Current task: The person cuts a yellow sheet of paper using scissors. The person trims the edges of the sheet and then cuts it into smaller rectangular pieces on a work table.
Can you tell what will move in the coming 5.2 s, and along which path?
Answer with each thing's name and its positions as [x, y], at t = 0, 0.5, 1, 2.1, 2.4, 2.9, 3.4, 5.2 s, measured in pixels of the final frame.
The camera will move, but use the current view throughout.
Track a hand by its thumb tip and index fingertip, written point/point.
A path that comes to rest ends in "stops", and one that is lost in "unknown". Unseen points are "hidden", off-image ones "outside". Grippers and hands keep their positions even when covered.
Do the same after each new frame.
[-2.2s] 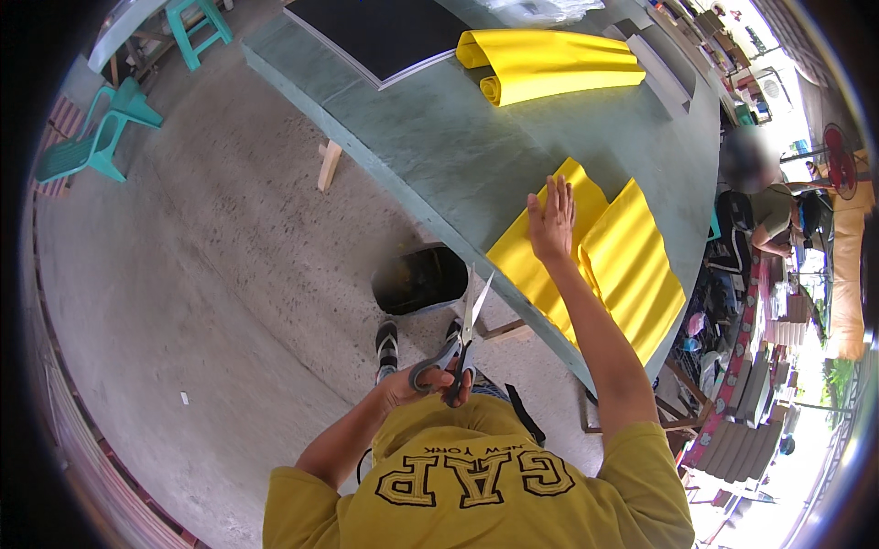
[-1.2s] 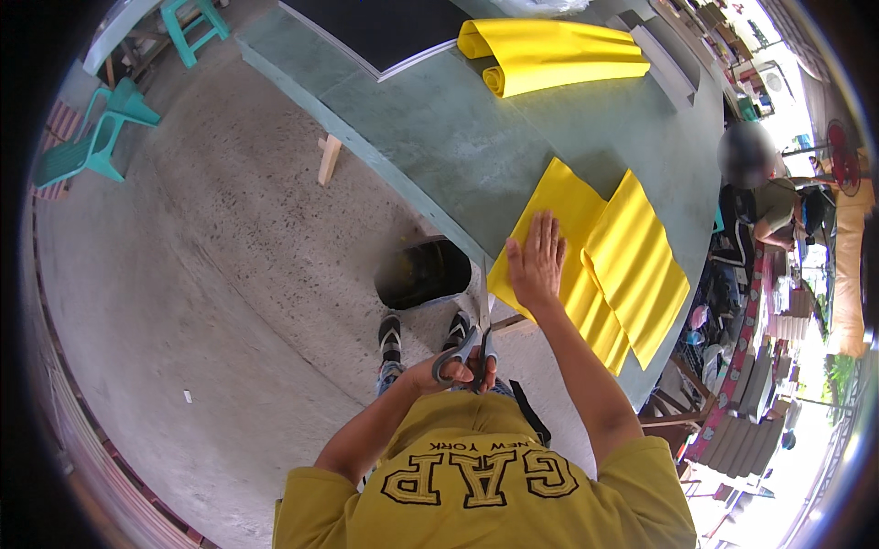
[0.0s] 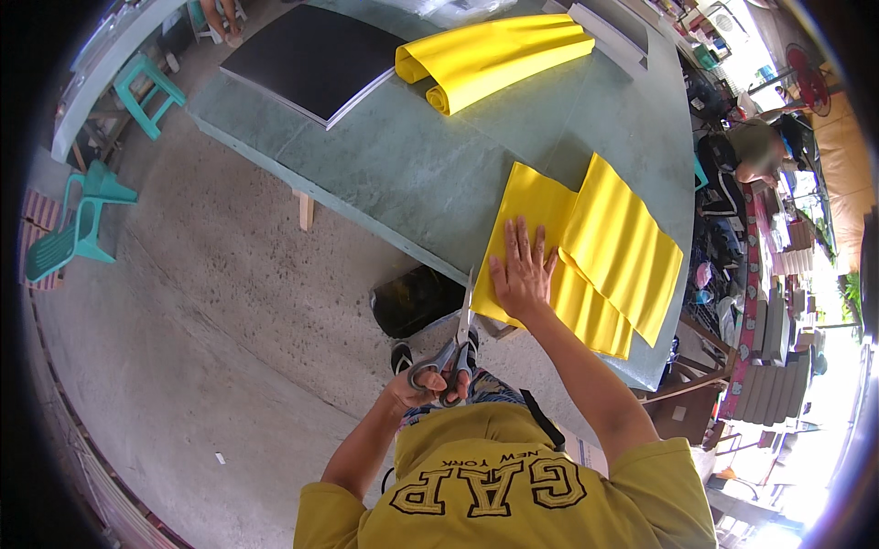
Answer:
grey-handled scissors: [460, 342] [465, 333] [464, 330] [459, 340] [461, 324] [462, 337] [468, 323] [470, 310]
folded yellow paper sheet: [552, 272] [553, 271] [554, 270] [550, 282] [549, 282] [552, 293] hidden [550, 307]
left hand: [438, 385]/[461, 378] [445, 381]/[469, 375] [446, 375]/[467, 369] [450, 371]/[467, 368] [454, 357]/[470, 352] [445, 377]/[461, 374] [459, 362]/[475, 350] [467, 345]/[477, 334]

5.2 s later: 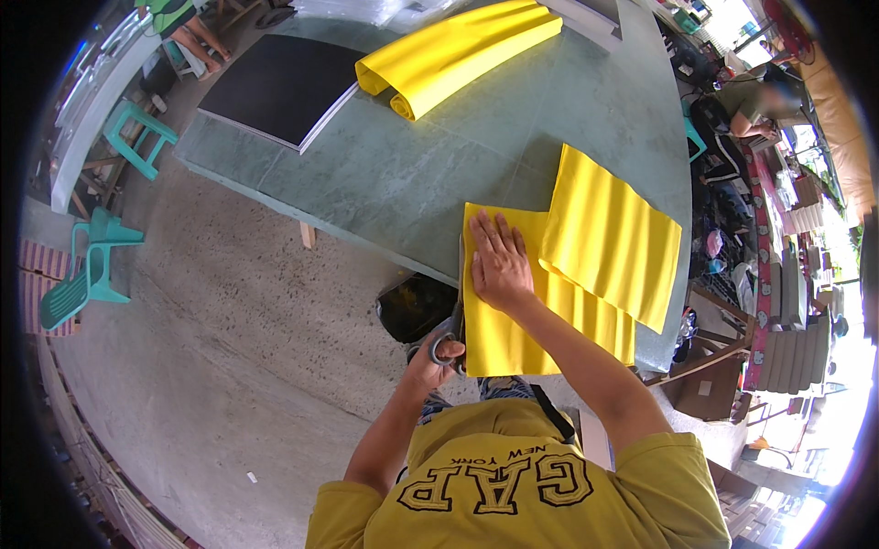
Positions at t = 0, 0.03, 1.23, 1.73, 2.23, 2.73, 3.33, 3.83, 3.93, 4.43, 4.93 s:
grey-handled scissors: [457, 313] [457, 310] [455, 291] [451, 284] [450, 282] [450, 280] [445, 272] [398, 235] [414, 223] [414, 155] [414, 155]
rectangular yellow paper sheet: [611, 236] [611, 236] [611, 236] [611, 236] [611, 236] [611, 236] [611, 236] [611, 236] [611, 236] [611, 236] [612, 217]
left hand: [458, 348]/[468, 337] [456, 347]/[467, 333] [456, 321]/[458, 320] [447, 313]/[442, 316] [448, 315]/[443, 320] [436, 316]/[443, 316] [428, 304]/[446, 310] [420, 274]/[422, 267] [420, 262]/[414, 256] [490, 191]/[479, 186] [559, 182]/[551, 184]

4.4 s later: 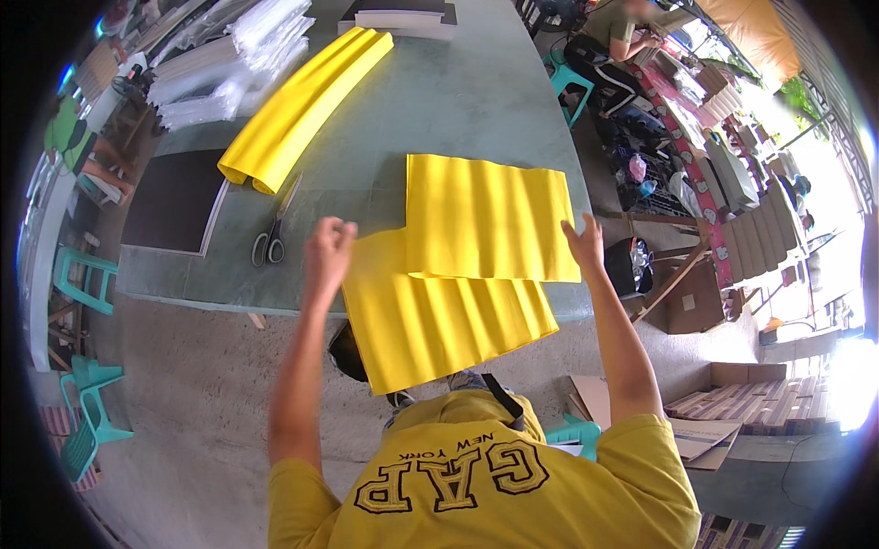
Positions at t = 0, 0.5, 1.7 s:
rectangular yellow paper sheet: [490, 220] [470, 198] [450, 287]
left hand: [347, 229]/[340, 228] [389, 197]/[387, 201] [357, 332]/[366, 334]
right hand: [557, 225]/[579, 212] [555, 203]/[552, 204] [546, 274]/[545, 269]

